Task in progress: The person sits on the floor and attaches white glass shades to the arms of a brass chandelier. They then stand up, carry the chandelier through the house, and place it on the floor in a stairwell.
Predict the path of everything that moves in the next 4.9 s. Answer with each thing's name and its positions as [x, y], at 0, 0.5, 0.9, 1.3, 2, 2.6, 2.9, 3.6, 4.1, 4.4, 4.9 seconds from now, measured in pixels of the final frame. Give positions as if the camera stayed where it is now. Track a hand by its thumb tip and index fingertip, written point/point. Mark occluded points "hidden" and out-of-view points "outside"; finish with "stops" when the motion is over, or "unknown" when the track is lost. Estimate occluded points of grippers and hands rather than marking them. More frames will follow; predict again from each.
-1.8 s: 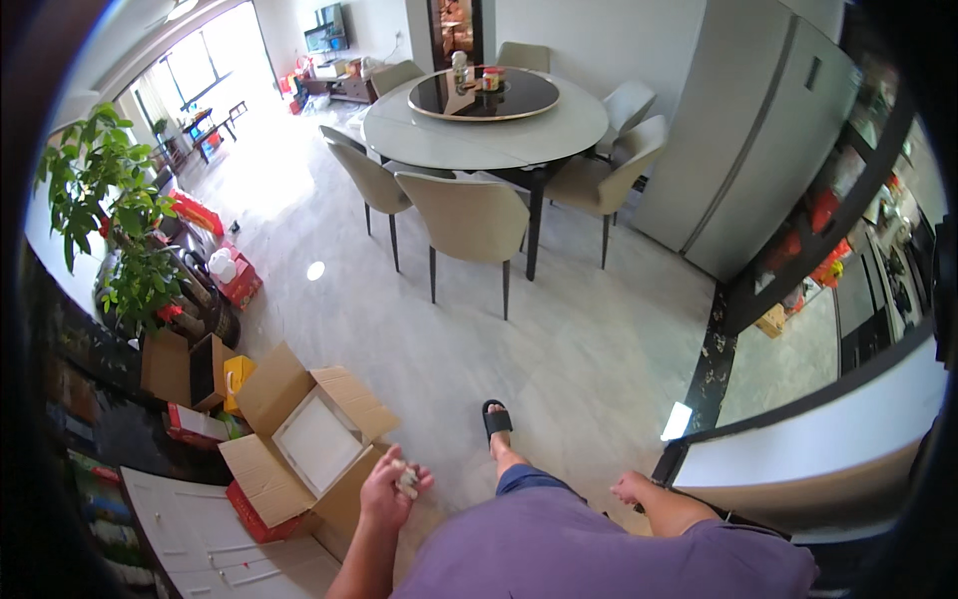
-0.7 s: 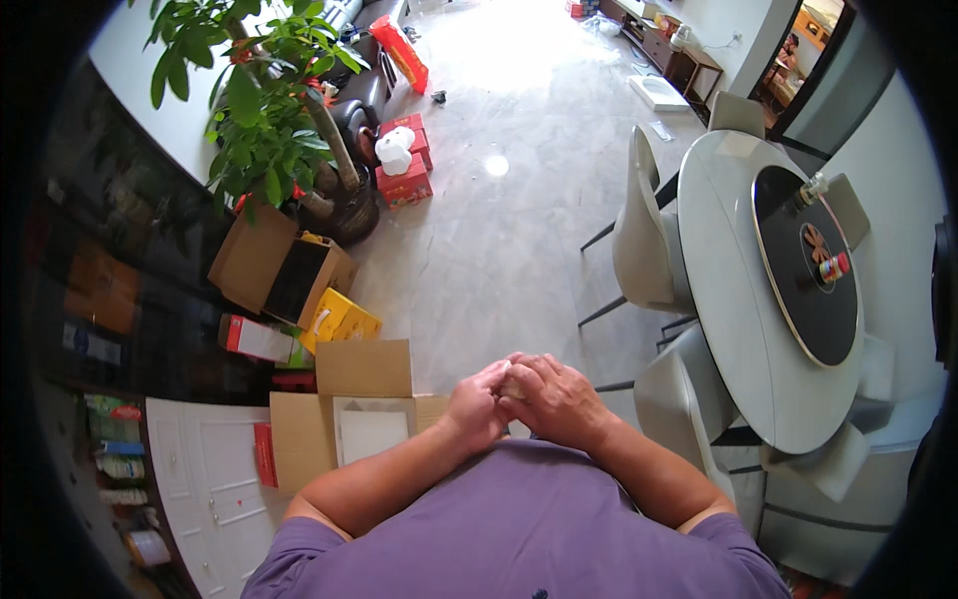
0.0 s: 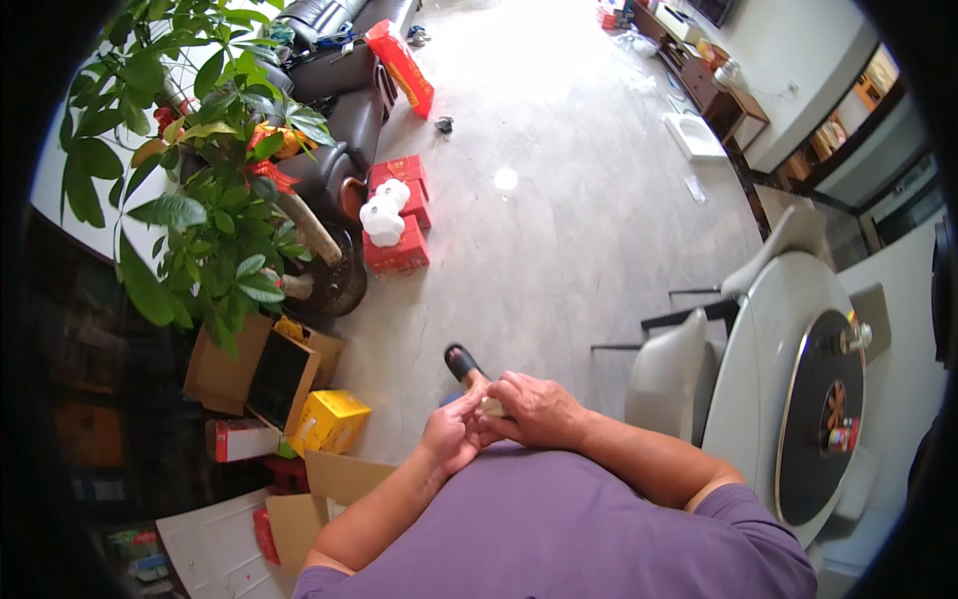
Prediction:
bunch of small white pieces: [491, 406] hidden hidden hidden [452, 132] [446, 122] [455, 114] [439, 93] [428, 89] [403, 77] [398, 85]
left hand: [476, 388]/[500, 389] [431, 236]/[450, 236] [464, 182]/[472, 185] [488, 144]/[474, 145] [440, 123]/[435, 127] [400, 198]/[395, 210] [421, 151]/[415, 163] [432, 91]/[450, 94] [422, 81]/[425, 86] [402, 71]/[400, 74] [410, 79]/[409, 84]
right hand: [490, 418]/[502, 394] [437, 258]/[442, 248] [456, 196]/[468, 191] [483, 157]/[483, 158] [445, 136]/[450, 141] [434, 120]/[442, 131] [440, 110]/[450, 122] [444, 77]/[440, 84] [440, 64]/[436, 67] [464, 59]/[466, 62] [456, 70]/[462, 74]

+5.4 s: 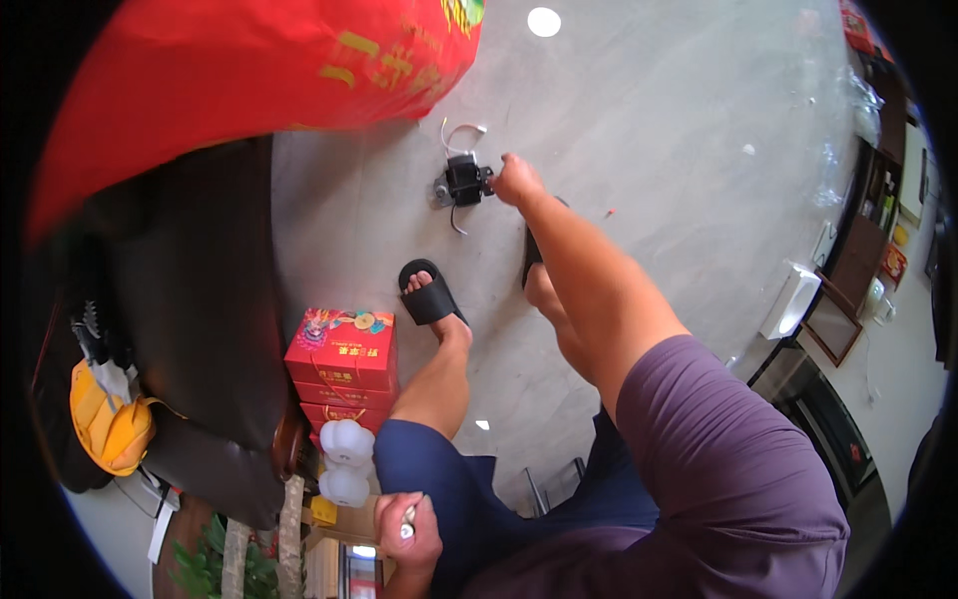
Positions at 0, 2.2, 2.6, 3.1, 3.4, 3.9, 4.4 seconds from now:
black electrical unit with wires: [464, 180] [817, 492] [833, 479] [876, 408] [897, 337] [904, 256] [874, 273]
bunch of small white pieces: [407, 524] [882, 397] [866, 435] [898, 362] [911, 319] [926, 265] [894, 266]
left hand: [417, 499]/[411, 495] [872, 416]/[867, 405] [856, 452]/[851, 441] [886, 398]/[884, 385] [905, 332]/[906, 326] [920, 268]/[920, 269] [893, 270]/[888, 271]
right hand: [492, 178]/[503, 167] [808, 514]/[807, 515] [825, 500]/[822, 500] [872, 430]/[870, 430] [896, 356]/[894, 358] [866, 272]/[861, 274] [834, 197]/[833, 199]

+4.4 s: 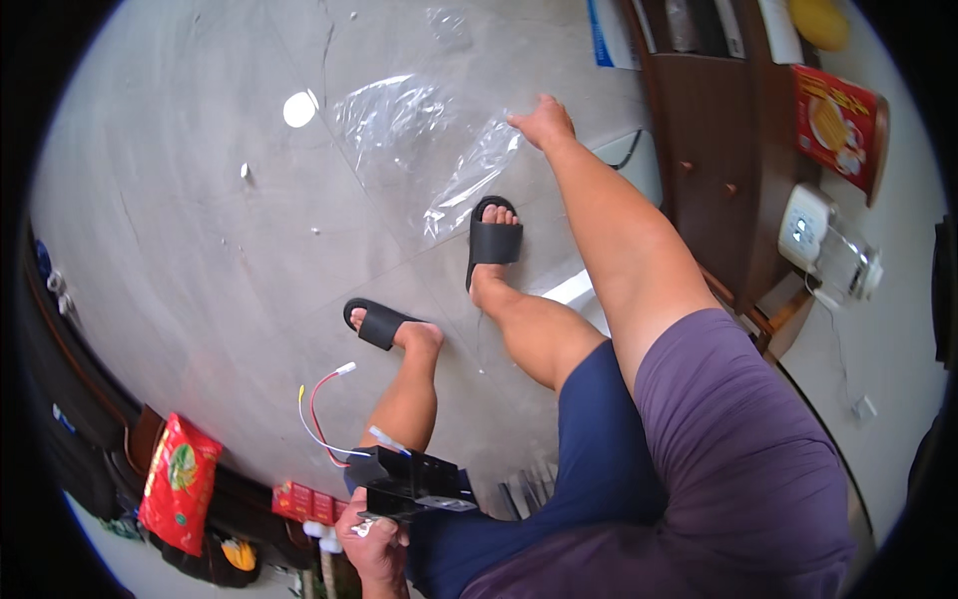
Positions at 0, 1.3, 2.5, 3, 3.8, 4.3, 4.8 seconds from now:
black electrical unit with wires: [410, 481] outside outside outside outside outside outside
clear plastic bag: [424, 147] [455, 494] outside [324, 579] [309, 581] outside outside
bunch of small white pieces: [362, 526] outside outside outside outside outside outside
left hand: [386, 524]/[388, 514] outside outside outside outside outside outside
right hand: [512, 121]/[540, 106] [539, 573]/[531, 562] unknown

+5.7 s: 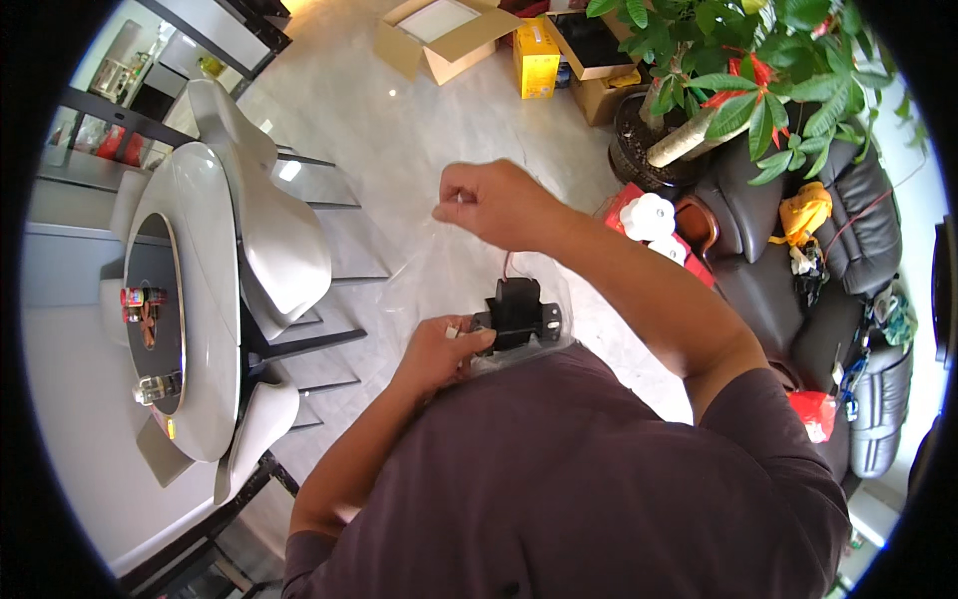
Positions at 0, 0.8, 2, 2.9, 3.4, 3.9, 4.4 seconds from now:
black electrical unit with wires: [516, 314] [492, 185] [542, 182] [489, 104] [500, 92] [579, 114] [566, 93]
clear plastic bag: [472, 277] [531, 107] [566, 149] [517, 97] [502, 98] [585, 118] [578, 97]
left hand: [491, 338]/[481, 345] [475, 156]/[473, 167] [521, 190]/[534, 180] [455, 111]/[456, 100] [435, 79]/[436, 76] [374, 189]/[372, 200] [365, 153]/[364, 164]
right hand: [444, 221]/[456, 211] [506, 90]/[496, 102] [620, 120]/[602, 121] [577, 124]/[586, 124] [499, 114]/[503, 118] [586, 135]/[591, 139] [524, 112]/[530, 116]

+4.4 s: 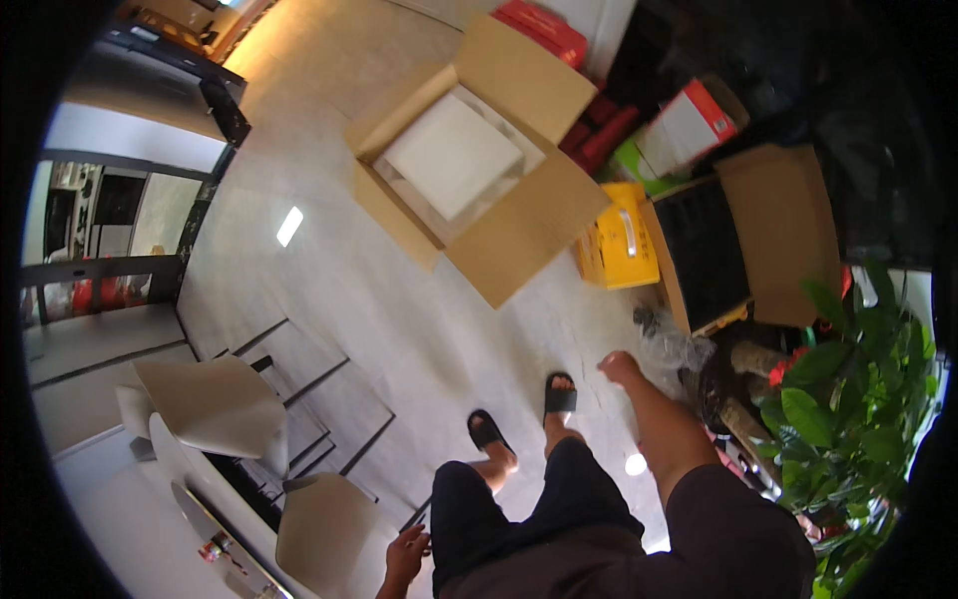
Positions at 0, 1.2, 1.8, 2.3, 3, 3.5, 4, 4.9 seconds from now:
open cardboard box with white foam: [467, 162] [404, 104] [339, 35] [321, 47] [321, 47] hidden hidden hidden
left hand: [425, 536]/[423, 528] [283, 381]/[289, 378] [241, 342]/[249, 348] [227, 317]/[235, 321] [188, 296]/[198, 300] [147, 317]/[151, 322] [129, 229]/[134, 227] [113, 225]/[116, 229]
right hand: [599, 366]/[604, 367] [352, 115]/[351, 125] [284, 6]/[287, 7] [382, 83]/[384, 87] [183, 140]/[189, 136] [146, 221]/[152, 217] [148, 190]/[154, 185] [108, 183]/[110, 180]

